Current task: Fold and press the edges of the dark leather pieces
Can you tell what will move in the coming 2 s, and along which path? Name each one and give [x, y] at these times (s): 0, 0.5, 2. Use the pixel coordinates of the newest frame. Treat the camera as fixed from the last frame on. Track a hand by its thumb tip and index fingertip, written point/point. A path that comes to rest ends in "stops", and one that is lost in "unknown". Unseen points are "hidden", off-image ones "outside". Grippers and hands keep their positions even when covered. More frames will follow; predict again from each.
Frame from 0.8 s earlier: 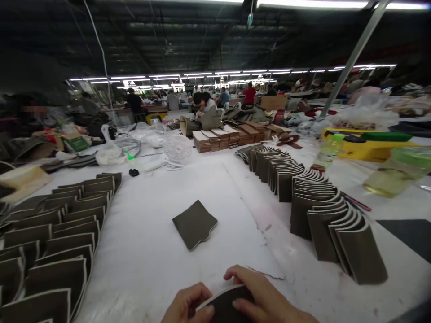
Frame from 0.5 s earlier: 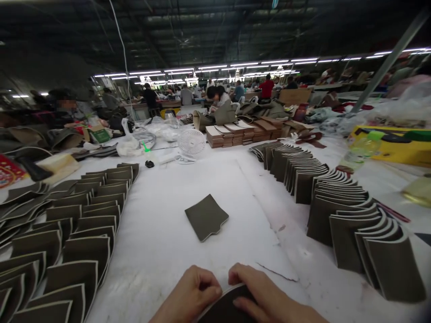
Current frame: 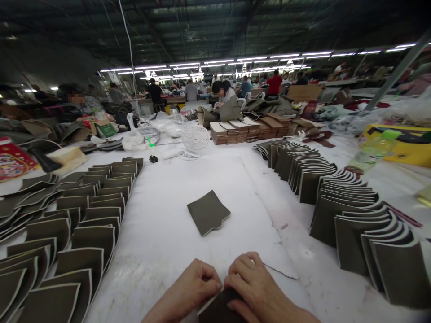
dark olive leather piece: [221, 309] [223, 320] outside
left hand: [218, 289]/[218, 298] [219, 297]/[220, 305] outside
right hand: [233, 304]/[229, 292] [229, 310]/[232, 298] [240, 318]/outside

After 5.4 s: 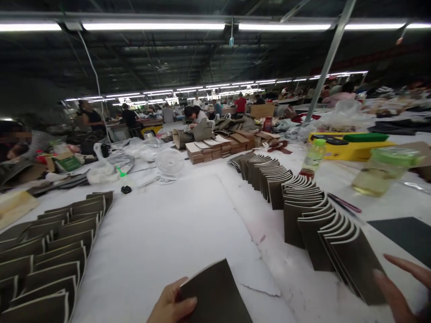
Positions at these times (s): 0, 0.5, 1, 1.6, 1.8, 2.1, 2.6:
dark olive leather piece: [215, 296] outside outside outside outside outside outside

